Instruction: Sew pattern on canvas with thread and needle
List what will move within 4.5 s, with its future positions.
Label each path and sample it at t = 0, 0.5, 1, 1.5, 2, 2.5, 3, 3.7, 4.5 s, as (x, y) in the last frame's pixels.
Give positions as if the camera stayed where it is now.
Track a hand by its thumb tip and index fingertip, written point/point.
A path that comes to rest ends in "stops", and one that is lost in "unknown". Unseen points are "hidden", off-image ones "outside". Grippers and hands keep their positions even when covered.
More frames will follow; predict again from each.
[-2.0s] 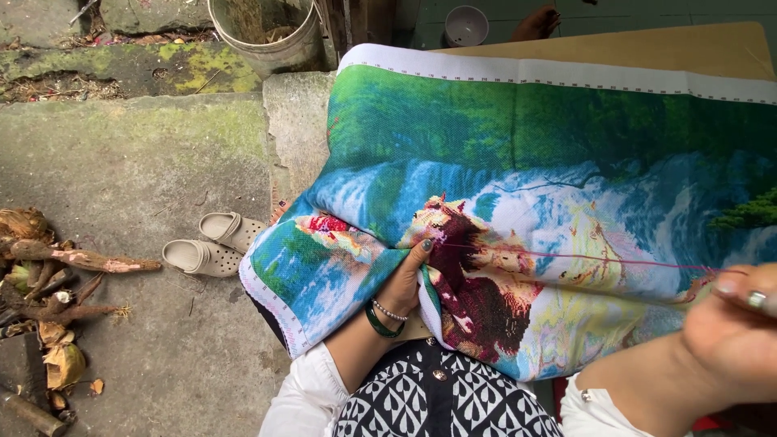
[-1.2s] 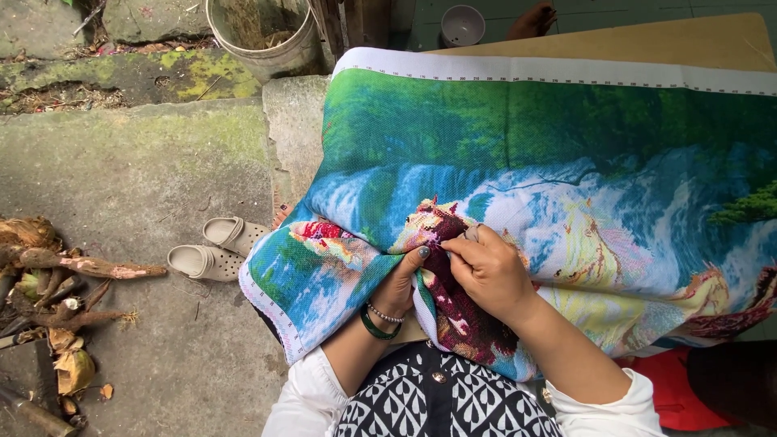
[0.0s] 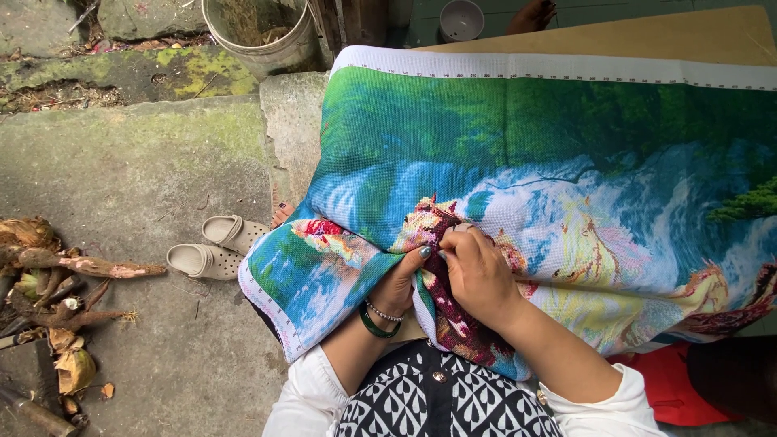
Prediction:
needle with magenta thread: (438, 249) (469, 257) (534, 277) (436, 242) (436, 242) (439, 243) (429, 236) (468, 239) (485, 233)
left hand: (436, 253)/(433, 244) (425, 250)/(430, 245) (423, 241)/(438, 246) (435, 250)/(435, 234) (434, 251)/(434, 239) (432, 249)/(431, 242) (436, 250)/(434, 244) (439, 251)/(440, 235) (445, 252)/(442, 234)
right hand: (447, 253)/(443, 244) (525, 264)/(513, 255) (584, 300)/(568, 293) (451, 244)/(442, 242) (454, 245)/(443, 242) (452, 244)/(442, 242) (447, 244)/(429, 234) (475, 234)/(464, 241) (509, 233)/(491, 235)

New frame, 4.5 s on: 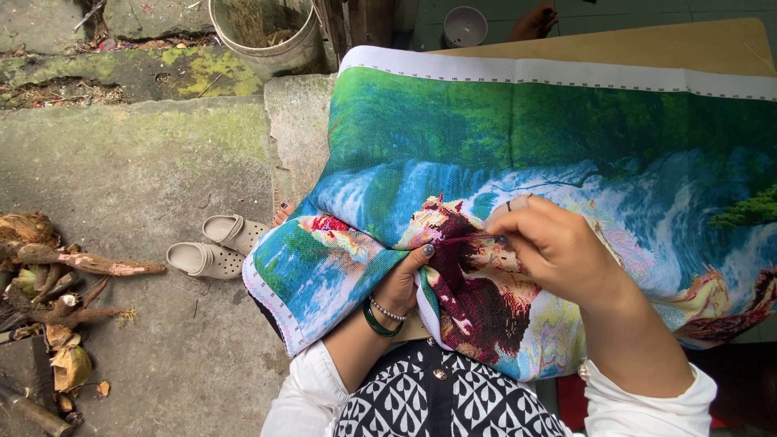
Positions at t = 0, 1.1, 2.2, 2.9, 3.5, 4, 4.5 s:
needle with magenta thread: (486, 231) (509, 222) (444, 238) (439, 241) (439, 241) (574, 277) (511, 314)
left hand: (445, 251)/(443, 233) (429, 248)/(444, 238) (440, 249)/(438, 228) (430, 255)/(430, 238) (437, 247)/(432, 231) (429, 242)/(444, 230) (429, 241)/(445, 236)
right hand: (508, 231)/(491, 232) (527, 218)/(508, 219) (462, 243)/(449, 243) (457, 248)/(446, 246) (453, 246)/(442, 240) (641, 310)/(640, 301) (555, 341)/(561, 332)

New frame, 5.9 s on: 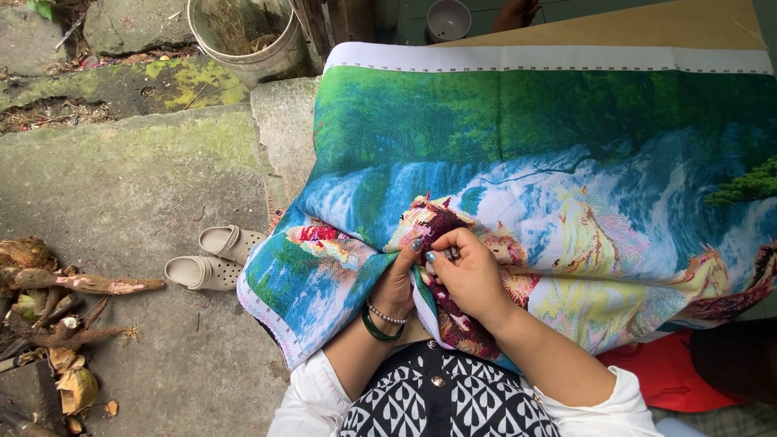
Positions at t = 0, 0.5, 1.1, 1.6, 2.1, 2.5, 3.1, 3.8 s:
needle with magenta thread: (427, 254) (424, 252) (424, 250) (425, 250) (425, 244) (419, 224) (643, 115) (432, 242)
left hand: (423, 235)/(429, 253) (431, 218)/(433, 236) (428, 229)/(433, 236) (428, 234)/(428, 243) (428, 230)/(440, 227) (421, 235)/(436, 229) (416, 237)/(437, 227) (426, 242)/(430, 233)
right hand: (432, 256)/(434, 245) (425, 253)/(431, 246) (427, 252)/(429, 247) (429, 250)/(430, 248) (431, 247)/(448, 217) (429, 217)/(414, 224) (721, 90)/(709, 108) (443, 245)/(433, 238)

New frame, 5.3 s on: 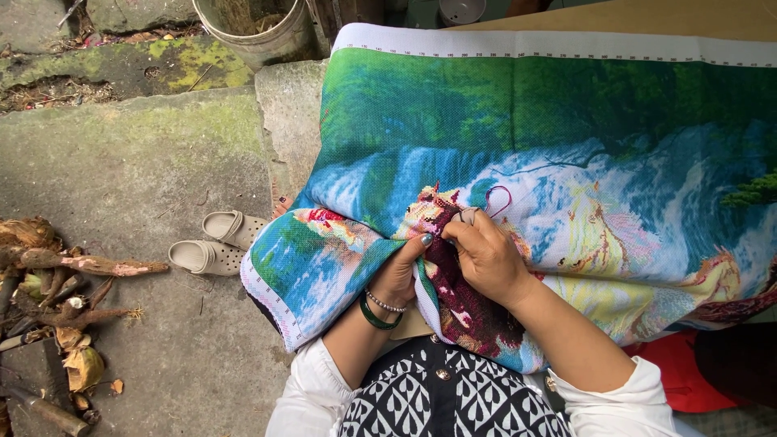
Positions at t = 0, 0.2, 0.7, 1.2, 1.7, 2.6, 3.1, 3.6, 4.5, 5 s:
needle with magenta thread: (442, 237) (442, 237) (446, 239) (443, 233) (442, 231) (443, 232) (424, 228) (606, 178) (445, 233) (445, 236)
left hand: (447, 236)/(440, 223) (446, 236)/(439, 225) (440, 242)/(434, 233) (439, 236)/(442, 231) (436, 237)/(443, 232) (434, 232)/(441, 231) (447, 240)/(440, 237) (428, 235)/(446, 221) (435, 234)/(443, 228) (435, 234)/(445, 228)
right hand: (454, 232)/(443, 235) (454, 233)/(444, 235) (457, 243)/(451, 237) (458, 235)/(449, 229) (458, 233)/(451, 236) (450, 229)/(449, 227) (448, 226)/(419, 222) (731, 176)/(735, 178) (457, 236)/(452, 234) (459, 236)/(454, 236)

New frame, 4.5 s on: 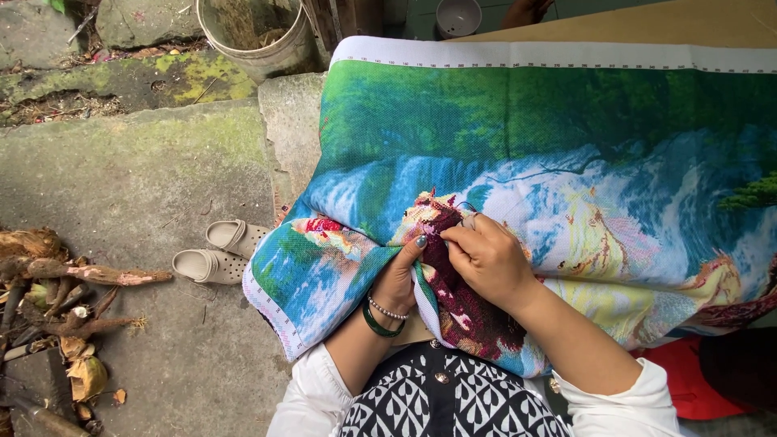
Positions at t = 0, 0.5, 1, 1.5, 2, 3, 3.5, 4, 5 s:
needle with magenta thread: (441, 237) (441, 239) (427, 238) (429, 249) (432, 251) (436, 250) (424, 251) (505, 333) (438, 246)
left hand: (431, 238)/(439, 232) (431, 238)/(441, 232) (433, 243)/(444, 233) (437, 254)/(444, 247) (439, 258)/(438, 240) (439, 255)/(437, 233) (425, 250)/(438, 248) (420, 244)/(437, 238) (433, 245)/(438, 243)
right hand: (452, 239)/(447, 238) (454, 239)/(449, 239) (438, 224)/(443, 233) (436, 233)/(442, 251) (437, 238)/(444, 251) (440, 240)/(446, 252) (429, 255)/(419, 248) (532, 349)/(521, 352) (457, 247)/(444, 249)

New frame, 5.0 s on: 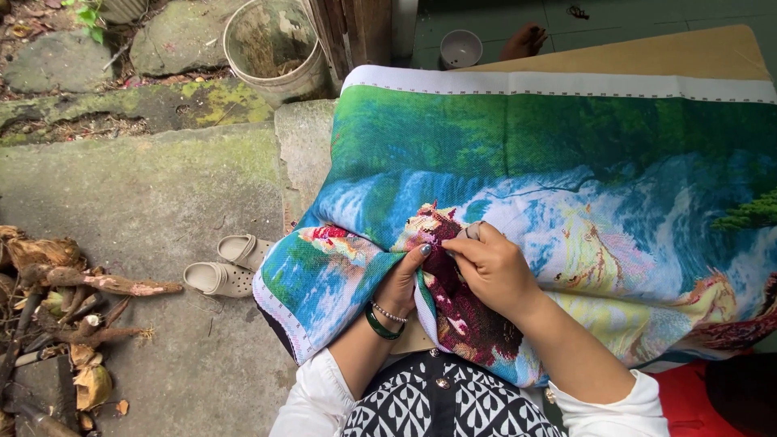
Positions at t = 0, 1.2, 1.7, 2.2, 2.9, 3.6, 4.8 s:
needle with magenta thread: (441, 245) (444, 247) (443, 247) (444, 246) (438, 237) (572, 180) (444, 245)
right hand: (458, 247)/(446, 248) (455, 247)/(446, 246) (454, 244)/(445, 245) (452, 242)/(444, 244) (455, 244)/(437, 232) (661, 173)/(682, 174) (454, 247)/(448, 244)

